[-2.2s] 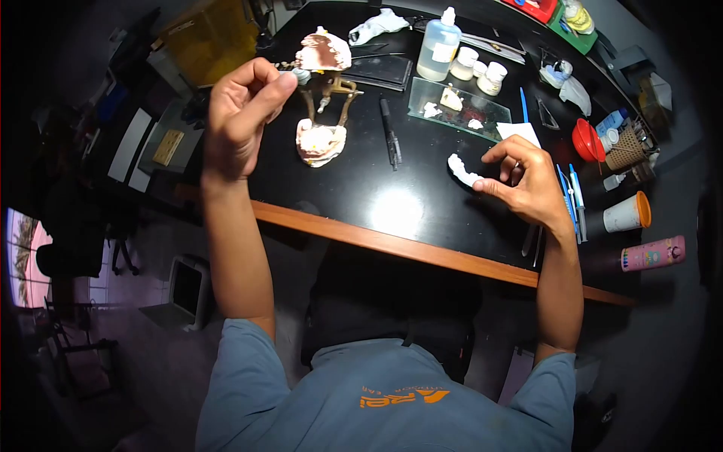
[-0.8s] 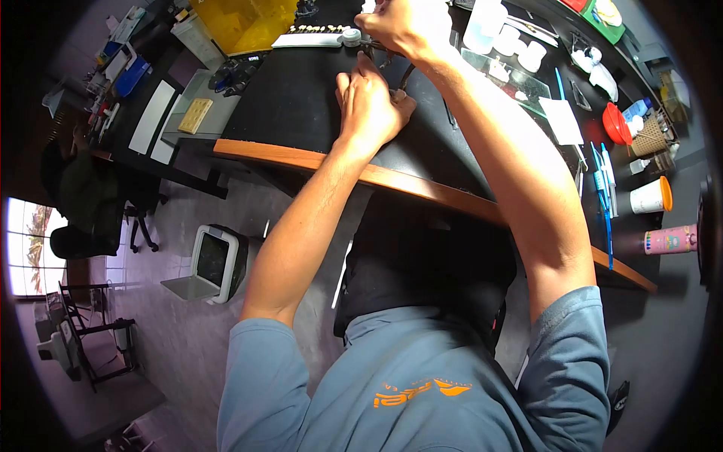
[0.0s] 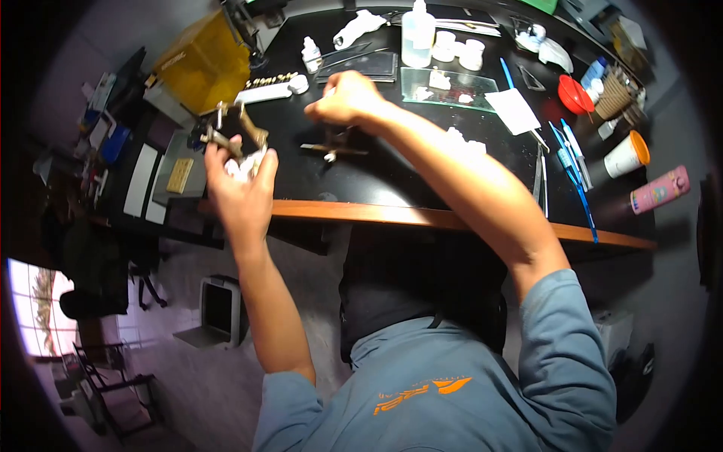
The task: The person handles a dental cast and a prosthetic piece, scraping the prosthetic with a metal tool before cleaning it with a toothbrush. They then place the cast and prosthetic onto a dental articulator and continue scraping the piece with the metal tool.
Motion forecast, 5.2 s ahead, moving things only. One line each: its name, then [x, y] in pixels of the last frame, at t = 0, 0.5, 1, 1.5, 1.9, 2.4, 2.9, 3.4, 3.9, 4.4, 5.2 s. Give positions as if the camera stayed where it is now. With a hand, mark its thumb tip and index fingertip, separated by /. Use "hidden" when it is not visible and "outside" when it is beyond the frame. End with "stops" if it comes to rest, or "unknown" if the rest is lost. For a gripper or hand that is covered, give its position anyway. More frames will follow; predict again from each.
brass articulator base with lower dental cast: [241, 147] [382, 190] [423, 144] [414, 155] stops
brass articulator arm with upper dental cast: [334, 133] [320, 130] stops
pale blue putty dental mold: [465, 141] [465, 141] [465, 141] [465, 141] [465, 141] [465, 141] [465, 141] [465, 141] [465, 141] [470, 150] [469, 180]
left hand: [273, 151]/[237, 134] [413, 225]/[377, 160] [452, 172]/[389, 122] [337, 278]/[326, 274] [344, 282]/[343, 288] [354, 253]/[350, 254] [337, 276]/[334, 267] [419, 208]/[384, 140] [433, 194]/[395, 115] [427, 195]/[400, 125] [473, 210]/[462, 169]
right hand: [308, 117]/[329, 106] [316, 84]/[338, 91] [574, 219]/[572, 219] [502, 307]/[504, 314] [490, 298]/[492, 306] [481, 284]/[485, 290] [490, 271]/[498, 272] [533, 240]/[534, 230] [477, 156]/[492, 143] [478, 157]/[480, 143] [485, 183]/[485, 165]

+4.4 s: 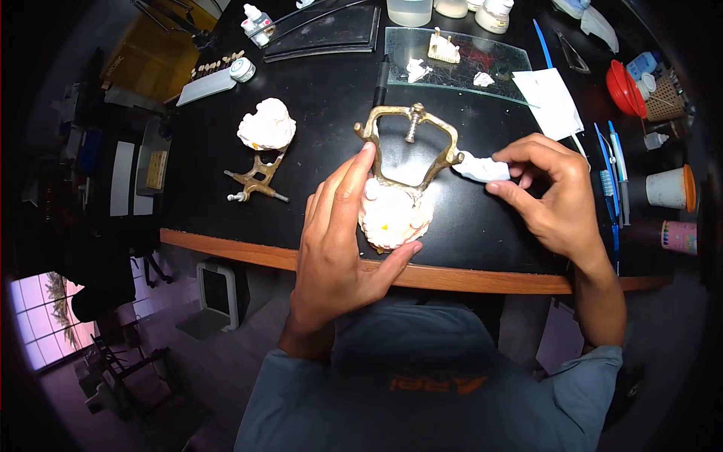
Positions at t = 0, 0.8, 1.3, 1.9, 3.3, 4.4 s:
pale blue putty dental mold: [482, 168] [474, 224] [472, 266] [469, 259] [469, 253] [472, 253]
small ivory tooth crown: hidden [501, 220] [495, 258] [485, 247] [506, 219] [492, 201]
left hand: [410, 242]/[368, 147] [466, 294]/[456, 261] [468, 288]/[467, 254] [462, 280]/[460, 253] [461, 275]/[463, 251] [462, 274]/[464, 251]
right hand: [494, 187]/[500, 163] [496, 235]/[501, 212] [497, 273]/[496, 247] [490, 263]/[489, 247] [510, 223]/[509, 212] [526, 182]/[521, 172]

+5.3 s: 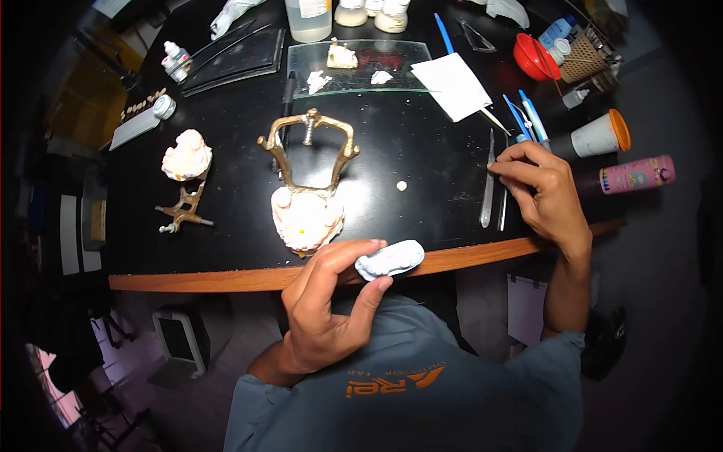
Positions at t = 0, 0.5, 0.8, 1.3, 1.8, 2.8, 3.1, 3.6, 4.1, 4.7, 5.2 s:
pale blue putty dental mold: [390, 260] [376, 246] [374, 245] [376, 250] [353, 222] [353, 227] [360, 231] stops
flat-handled metal scalpel: [488, 183] [486, 185] [478, 169] [486, 230] [468, 223] [456, 257] [457, 260] [455, 261] stops
left hand: [385, 276]/[373, 241] [370, 263]/[359, 227] [367, 263]/[355, 224] [370, 262]/[352, 214] [338, 227]/[333, 181] [366, 250]/[352, 176] [364, 253]/[366, 185] [365, 251]/[372, 184] stops
right hand: [510, 177]/[496, 166] [503, 171]/[494, 167] [490, 154]/[488, 146] [554, 240]/[458, 199] [429, 218]/[427, 195] [397, 248]/[414, 247] [397, 250]/[409, 251] [395, 251]/[407, 256] [397, 249]/[411, 258] [397, 248]/[413, 256] [398, 249]/[407, 257]

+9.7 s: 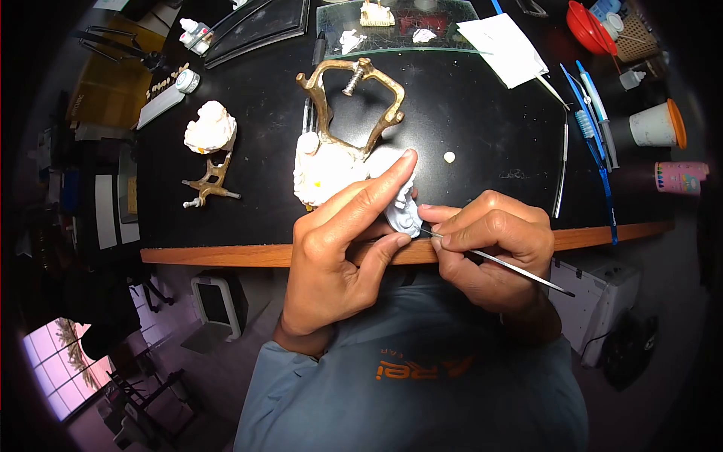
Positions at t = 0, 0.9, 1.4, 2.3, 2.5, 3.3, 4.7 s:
pale blue putty dental mold: [404, 210] [401, 209] [390, 226] [396, 234] [394, 233] [393, 233] [387, 223]
flat-handled metal scalpel: [499, 262] [503, 264] [503, 270] [481, 282] [481, 287] [482, 291] [487, 290]
left hand: [402, 234]/[412, 151] [400, 230]/[407, 153] [418, 239]/[366, 222] [420, 239]/[375, 238] [419, 238]/[376, 237] [423, 236]/[369, 238] [406, 238]/[373, 182]
right hand: [440, 234]/[445, 242] [445, 238]/[459, 247] [449, 238]/[463, 242] [434, 237]/[448, 250] [432, 239]/[445, 252] [430, 243]/[447, 254] [440, 258]/[454, 265]

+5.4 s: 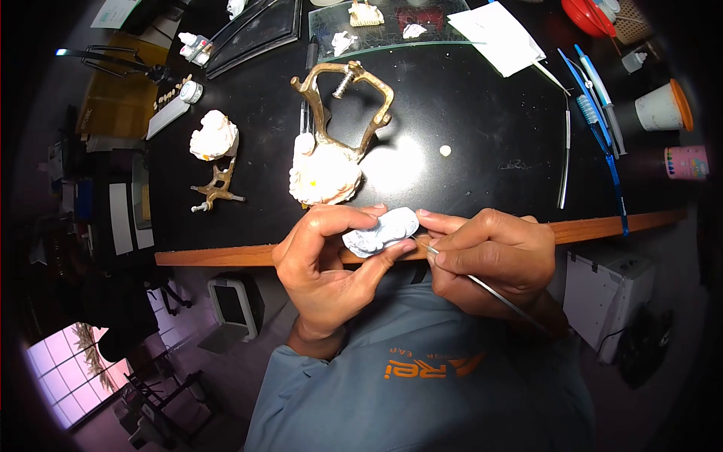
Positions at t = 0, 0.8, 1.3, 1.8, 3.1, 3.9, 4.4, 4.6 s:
pale blue putty dental mold: [381, 232] [381, 235] [380, 233] [383, 217] [397, 215] [394, 214] [385, 221] [382, 224]
left hand: [407, 243]/[370, 220] [409, 251]/[364, 223] [400, 250]/[369, 213] [396, 241]/[348, 177] [404, 242]/[395, 172] [404, 239]/[385, 171] [418, 247]/[351, 194] [422, 259]/[340, 198]

